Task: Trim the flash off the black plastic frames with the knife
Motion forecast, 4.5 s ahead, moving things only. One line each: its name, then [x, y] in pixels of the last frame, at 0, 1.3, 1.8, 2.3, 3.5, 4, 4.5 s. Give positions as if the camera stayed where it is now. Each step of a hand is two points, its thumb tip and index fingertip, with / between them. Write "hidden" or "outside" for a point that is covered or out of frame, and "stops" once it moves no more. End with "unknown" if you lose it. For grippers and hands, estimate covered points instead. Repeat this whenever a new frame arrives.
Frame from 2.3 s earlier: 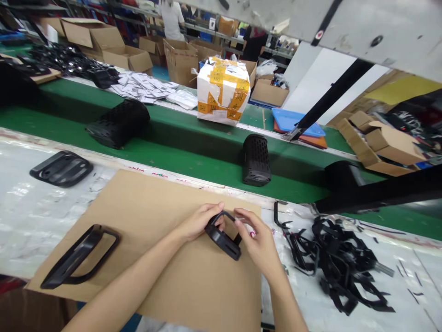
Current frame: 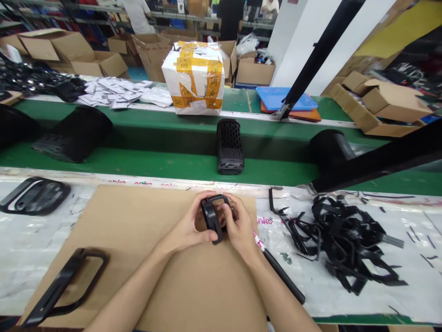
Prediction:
black plastic frame with handle: [215, 217] [216, 266] [225, 268] [238, 281] [254, 298] [236, 239] [243, 242]
left hand: [219, 237]/[216, 195] [225, 268]/[224, 235] [228, 260]/[224, 250] [216, 254]/[210, 262] [222, 267]/[221, 280] [213, 254]/[218, 259] [215, 255]/[226, 264]
right hand: [225, 205]/[222, 194] [232, 255]/[230, 247] [225, 245]/[219, 236] [237, 262]/[226, 258] [242, 247]/[237, 243] [228, 266]/[246, 204] [238, 255]/[256, 209]

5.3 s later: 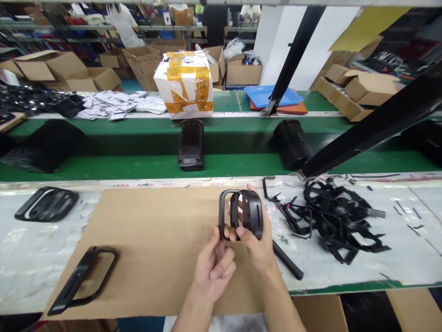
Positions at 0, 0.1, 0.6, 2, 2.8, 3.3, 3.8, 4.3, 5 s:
black plastic frame with handle: [241, 215] [242, 215] [244, 216] [231, 220] [212, 204] [211, 221] [214, 221] [215, 219] [211, 221]
hammer with white taped head and black grip: [275, 246] [275, 246] [275, 246] hidden [252, 224] [239, 226] [240, 222] [250, 221] [243, 227]
left hand: [219, 229]/[229, 235] [218, 229]/[228, 231] [225, 231]/[230, 236] [208, 208]/[207, 215] [203, 193]/[204, 190] [204, 203]/[207, 203] [205, 204]/[207, 202] [207, 203]/[208, 202] [204, 204]/[212, 202]
right hand: [236, 222]/[248, 188] [235, 223]/[249, 188] [236, 226]/[251, 188] [219, 244]/[231, 195] [255, 226]/[254, 222] [247, 229]/[239, 219] [253, 230]/[240, 212] [256, 231]/[246, 212] [253, 230]/[244, 215]

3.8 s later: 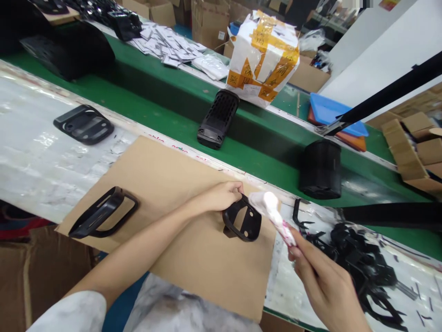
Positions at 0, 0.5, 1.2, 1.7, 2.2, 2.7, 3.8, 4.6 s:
black plastic frame with handle: [242, 219] [244, 217] [241, 218] [244, 217] [246, 216] [247, 216] [247, 212] [259, 199]
hammer with white taped head and black grip: [290, 242] [300, 245] [283, 244] [299, 260] [297, 268] [298, 279] [285, 246] [285, 246]
left hand: [238, 198]/[240, 197] [240, 197]/[242, 197] [240, 198]/[248, 199] [244, 198]/[257, 200] [245, 197]/[257, 199] [246, 197]/[257, 199] [254, 190]/[254, 188] [248, 175]/[246, 193]
right hand: [291, 252]/[282, 227] [293, 253]/[287, 229] [287, 250]/[278, 229] [299, 275]/[290, 248] [291, 275]/[282, 249] [287, 281]/[281, 257] [242, 242]/[269, 202] unknown

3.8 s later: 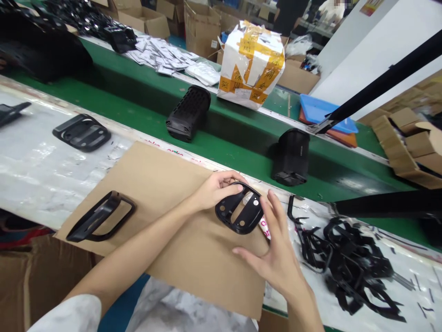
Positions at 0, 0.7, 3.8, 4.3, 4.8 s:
black plastic frame with handle: [240, 208] [251, 196] hidden hidden hidden
black plastic frame with handle: [102, 217] [102, 217] [188, 206] [231, 173] [243, 184]
bent black plastic strip: hidden hidden [301, 213] [290, 186] [243, 191]
left hand: [245, 187]/[246, 186] [238, 174]/[239, 191] [193, 207]/[178, 206] [242, 169]/[237, 171] [242, 171]/[239, 178]

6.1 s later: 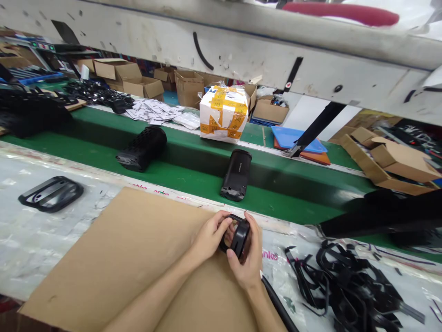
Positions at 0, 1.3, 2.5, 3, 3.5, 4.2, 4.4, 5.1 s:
black plastic frame with handle: [235, 236] [234, 243] [244, 242] [251, 238] [233, 232] [230, 238] [234, 239] [237, 238]
hammer with white taped head and black grip: [267, 289] [267, 289] [267, 289] [267, 289] [260, 292] [254, 295] [248, 294] [250, 299]
left hand: [233, 217]/[233, 217] [229, 213]/[229, 229] [232, 217]/[233, 234] [235, 229]/[230, 243] [229, 226]/[229, 231] [215, 228]/[224, 216] stops
right hand: [230, 246]/[248, 216] [240, 253]/[244, 215] [251, 254]/[254, 218] [261, 247]/[262, 213] [227, 249]/[246, 211] [255, 294]/[249, 299] [243, 292]/[238, 297] [243, 297]/[240, 302]

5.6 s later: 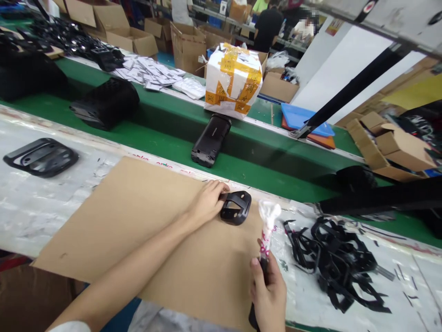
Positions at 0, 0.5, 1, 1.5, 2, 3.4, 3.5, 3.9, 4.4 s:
black plastic frame with handle: [235, 207] [228, 236] [257, 230] [226, 203] [234, 213] [234, 239] [235, 232] [239, 218] [232, 219]
hammer with white taped head and black grip: [264, 258] [262, 238] [252, 249] [266, 261] [269, 269] [263, 235] [264, 234] [266, 226] hidden
left hand: [218, 200]/[229, 193] [230, 221]/[240, 208] [236, 226]/[249, 208] [219, 195]/[224, 186] [218, 206]/[232, 195] [238, 212]/[239, 208] [234, 202]/[236, 199] [239, 221]/[241, 202] [228, 199]/[237, 200]
right hand: [255, 255]/[256, 247] [247, 237]/[249, 224] [247, 230]/[246, 243] [260, 254]/[256, 265] [264, 267]/[258, 256] [253, 229]/[252, 238] [255, 225]/[256, 239] [255, 214]/[254, 221] unknown

